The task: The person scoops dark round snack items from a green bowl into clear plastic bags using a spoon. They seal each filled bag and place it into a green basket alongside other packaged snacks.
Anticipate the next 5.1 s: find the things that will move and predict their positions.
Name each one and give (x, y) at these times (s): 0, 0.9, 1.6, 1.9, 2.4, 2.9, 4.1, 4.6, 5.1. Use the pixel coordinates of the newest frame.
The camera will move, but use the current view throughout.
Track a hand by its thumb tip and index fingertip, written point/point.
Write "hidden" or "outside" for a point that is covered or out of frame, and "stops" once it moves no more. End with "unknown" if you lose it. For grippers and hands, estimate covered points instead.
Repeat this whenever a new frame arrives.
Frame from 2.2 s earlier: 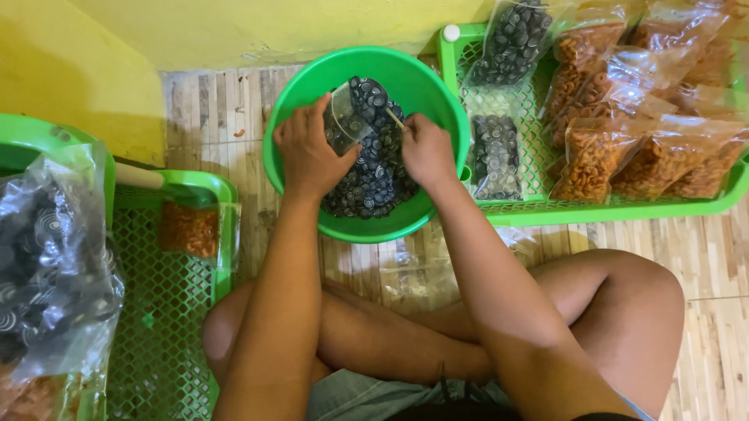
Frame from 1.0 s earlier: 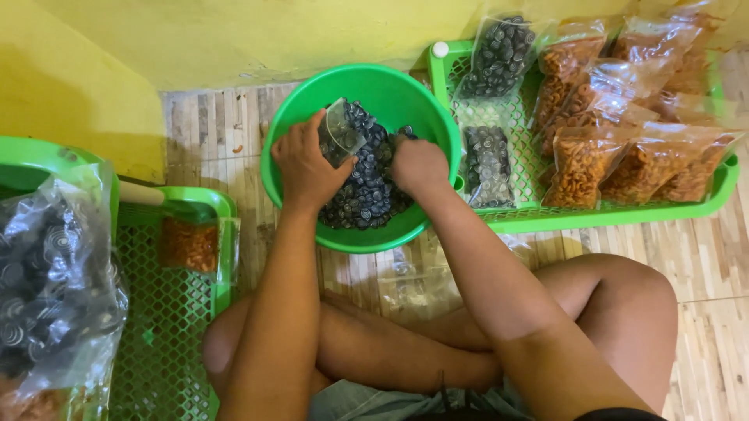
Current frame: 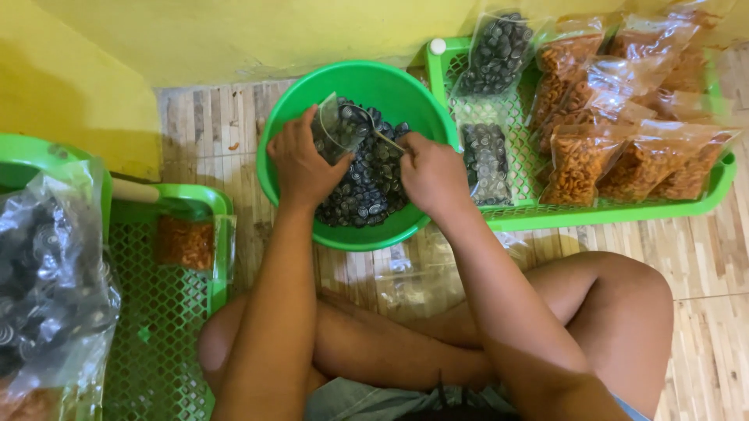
metal spoon: (379, 133) (389, 139) (375, 127) (372, 129) (393, 125) (382, 144) (370, 130) (394, 129) (380, 140)
right hand: (408, 154)/(399, 149) (403, 162)/(402, 155) (401, 147)/(392, 145) (397, 165)/(390, 153) (412, 156)/(413, 149) (399, 151)/(400, 149) (400, 159)/(399, 152) (411, 149)/(412, 140) (397, 145)/(397, 148)

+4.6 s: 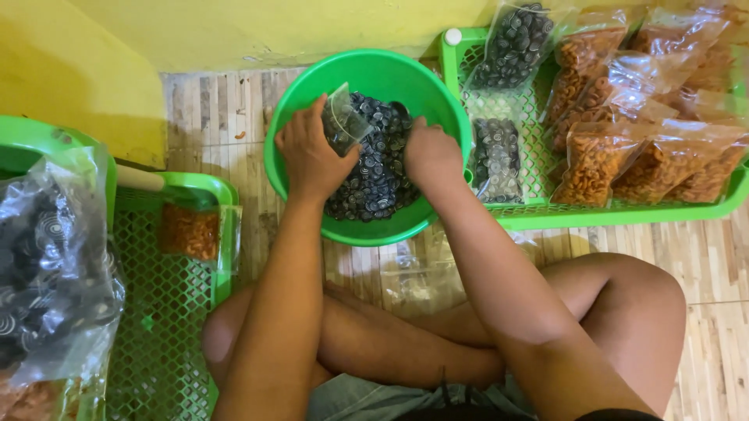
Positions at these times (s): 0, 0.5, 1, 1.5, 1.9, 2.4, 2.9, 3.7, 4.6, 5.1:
metal spoon: (405, 120) (390, 131) (395, 111) (387, 110) (402, 121) (392, 130) (387, 115) (409, 110) (388, 123) (382, 115)
right hand: (422, 142)/(423, 133) (407, 137)/(407, 140) (430, 129)/(420, 129) (423, 139)/(421, 131) (422, 144)/(423, 135) (411, 135)/(406, 139) (427, 127)/(418, 126) (430, 136)/(430, 130) (417, 133)/(409, 137) (421, 133)/(416, 129)

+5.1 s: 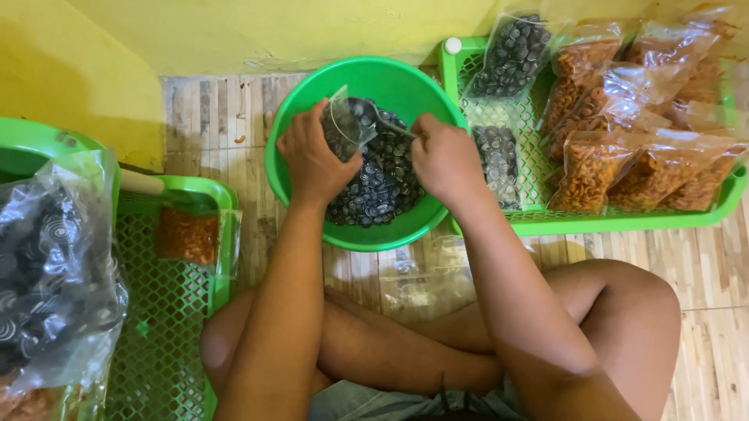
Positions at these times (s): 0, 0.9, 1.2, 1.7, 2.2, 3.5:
metal spoon: (383, 122) (405, 128) (392, 143) (399, 120) (374, 128) (391, 140)
right hand: (421, 140)/(415, 136) (421, 149)/(423, 138) (409, 149)/(407, 150) (432, 135)/(423, 136) (409, 148)/(406, 141) (411, 145)/(409, 148)

